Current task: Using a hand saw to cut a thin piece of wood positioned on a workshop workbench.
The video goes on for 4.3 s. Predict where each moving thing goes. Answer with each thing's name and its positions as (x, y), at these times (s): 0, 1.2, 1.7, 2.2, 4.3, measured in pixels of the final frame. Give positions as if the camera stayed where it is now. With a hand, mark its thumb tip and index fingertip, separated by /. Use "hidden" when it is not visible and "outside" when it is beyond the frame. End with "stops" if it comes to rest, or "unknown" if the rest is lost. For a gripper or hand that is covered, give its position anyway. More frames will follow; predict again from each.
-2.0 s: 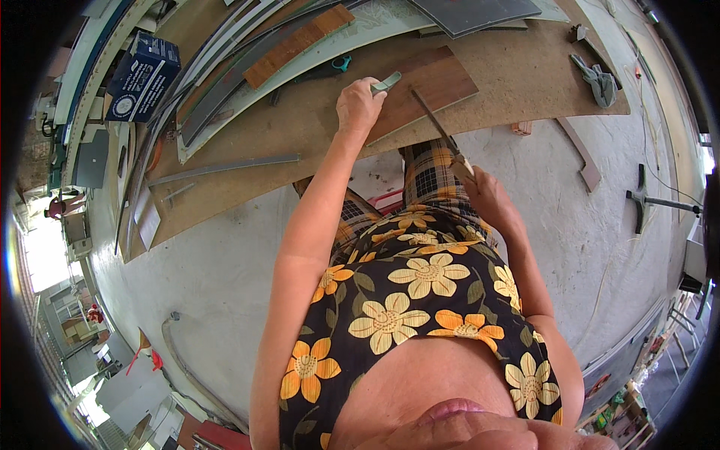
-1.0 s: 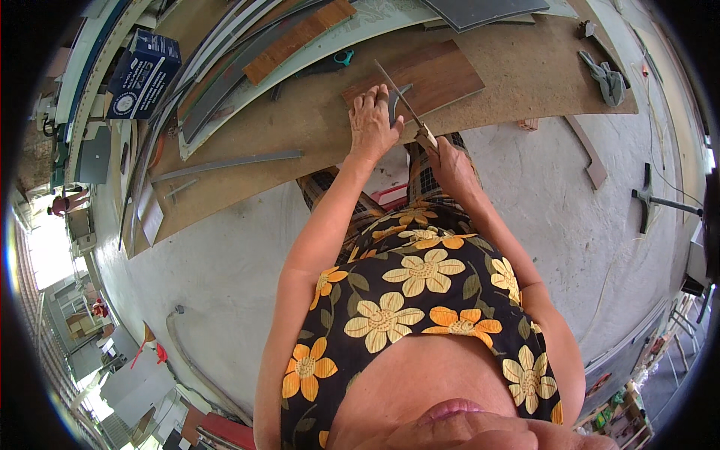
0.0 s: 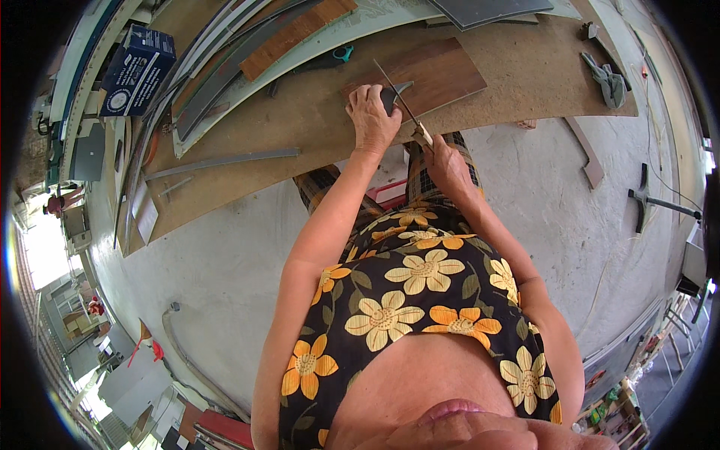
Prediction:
long thin hand saw/file with wooden handle: (406, 108) (396, 88) (396, 89) (403, 98) (420, 103)
right hand: (426, 153)/(436, 149) (417, 130)/(426, 129) (419, 133)/(426, 130) (424, 144)/(431, 141) (441, 149)/(446, 149)

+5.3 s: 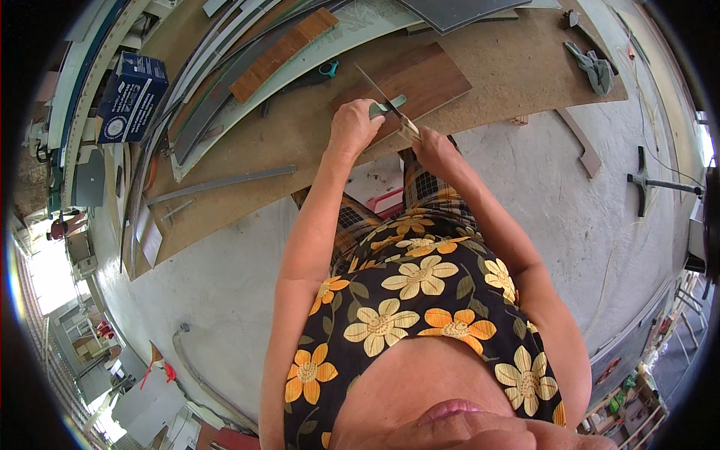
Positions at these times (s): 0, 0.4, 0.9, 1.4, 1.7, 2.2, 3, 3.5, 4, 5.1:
long thin hand saw/file with wooden handle: (393, 107) (403, 120) (407, 123) (396, 109) (388, 98) (398, 110) (384, 96) (383, 94) (391, 102) (406, 123)
right hand: (413, 137)/(419, 139) (422, 156)/(430, 156) (428, 162)/(434, 162) (417, 147)/(423, 146) (411, 127)/(417, 126) (418, 139)/(426, 138) (408, 127)/(414, 126) (403, 120)/(411, 121) (415, 132)/(420, 131) (429, 161)/(437, 160)

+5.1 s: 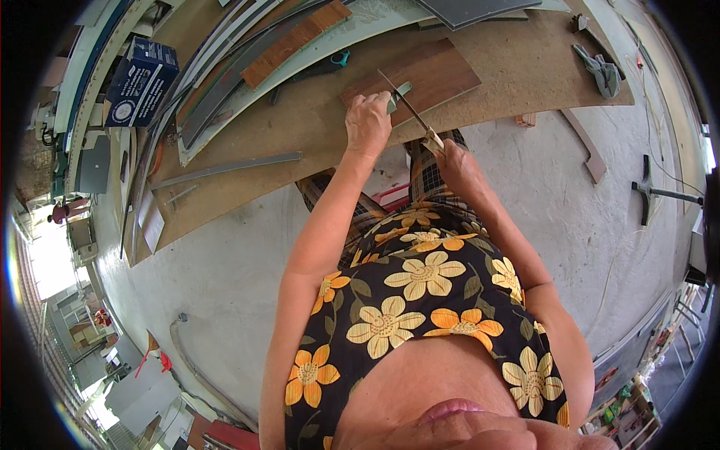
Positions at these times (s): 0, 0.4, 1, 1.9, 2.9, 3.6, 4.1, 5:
long thin hand saw/file with wooden handle: (415, 116) (405, 108) (398, 94) (414, 113) (409, 115) (411, 102) (398, 98) (381, 92)
small gray board piece with green edge: (394, 98) (388, 92) (391, 96) (379, 97) (388, 101) (392, 91) (384, 85) (379, 92)
left hand: (385, 110)/(385, 97) (380, 107)/(381, 97) (383, 106)/(383, 97) (381, 109)/(361, 77) (387, 113)/(376, 86) (388, 100)/(379, 87) (383, 98)/(372, 83) (377, 105)/(366, 108)
right hand: (437, 154)/(444, 153) (425, 144)/(433, 144) (415, 129)/(422, 130) (435, 152)/(439, 153) (429, 153)/(436, 153) (432, 143)/(438, 143) (419, 139)/(426, 140) (403, 127)/(414, 125)

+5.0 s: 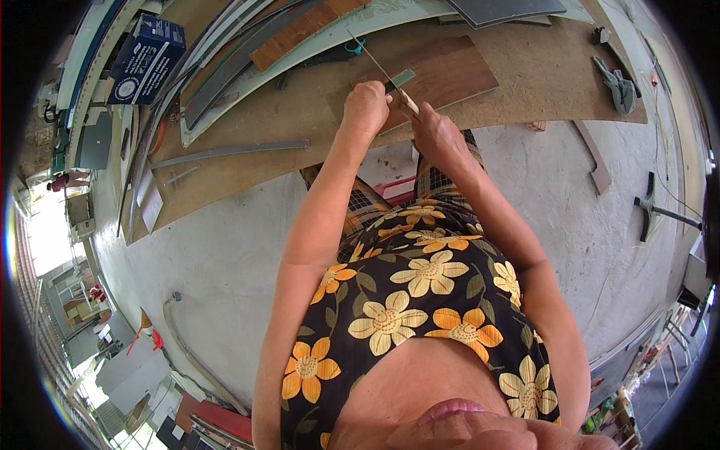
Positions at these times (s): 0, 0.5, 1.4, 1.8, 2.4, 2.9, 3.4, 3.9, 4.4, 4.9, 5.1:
long thin hand saw/file with wooden handle: (394, 84) (399, 76) (405, 78) (401, 85) (400, 89) (396, 90) (400, 97) (405, 101) (413, 93) (416, 105) (416, 110)
small gray board piece with green edge: (391, 84) (404, 85) (411, 91) (410, 92) (396, 95) (391, 95) (387, 105) (389, 106) (399, 87) (399, 95) (401, 94)
left hand: (388, 98)/(377, 99) (399, 98)/(388, 100) (397, 101)/(395, 102) (396, 103)/(393, 105) (384, 103)/(383, 99) (386, 106)/(383, 85) (390, 117)/(363, 89) (390, 114)/(368, 78) (394, 96)/(392, 84) (393, 106)/(387, 99) (395, 104)/(388, 96)
right hand: (414, 122)/(425, 121) (415, 115)/(426, 114) (423, 118)/(431, 122) (421, 127)/(425, 126) (412, 122)/(416, 124) (411, 122)/(412, 125) (416, 129)/(417, 134) (422, 135)/(422, 137) (426, 144)/(428, 146) (438, 147)/(444, 151) (439, 153)/(447, 157)

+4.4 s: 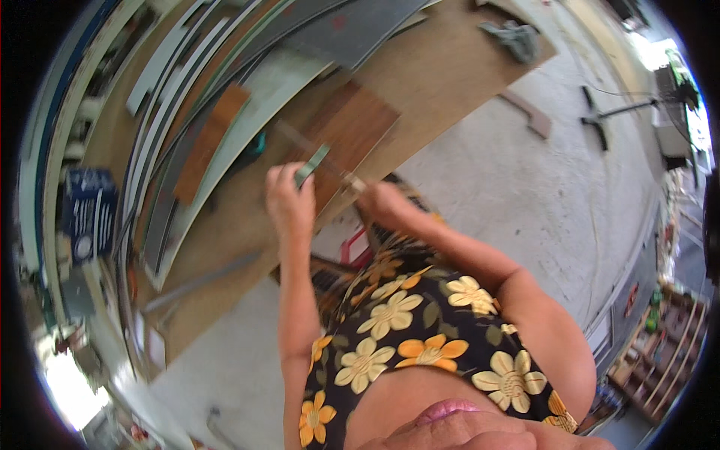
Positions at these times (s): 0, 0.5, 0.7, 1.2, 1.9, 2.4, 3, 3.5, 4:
long thin hand saw/file with wooden handle: (326, 161) (332, 175) (335, 179) (344, 182) (339, 179) (321, 166) (318, 164) (312, 160) (390, 185)
small gray board piece with green edge: (308, 169) (312, 176) (314, 173) (314, 172) (314, 171) (309, 168) (312, 170) (306, 166) (282, 170)
left hand: (308, 180)/(301, 170) (313, 186)/(305, 181) (314, 183)/(305, 178) (315, 182)/(306, 177) (315, 179)/(305, 174) (309, 177)/(301, 170) (312, 176)/(304, 170) (304, 173)/(297, 166) (291, 170)/(280, 166)
right hand: (359, 203)/(363, 203) (370, 204)/(377, 203) (374, 207)/(383, 206) (382, 210)/(390, 208) (372, 207)/(380, 205) (358, 189)/(363, 188) (351, 190)/(357, 189) (346, 185)/(350, 181) (422, 216)/(421, 210)

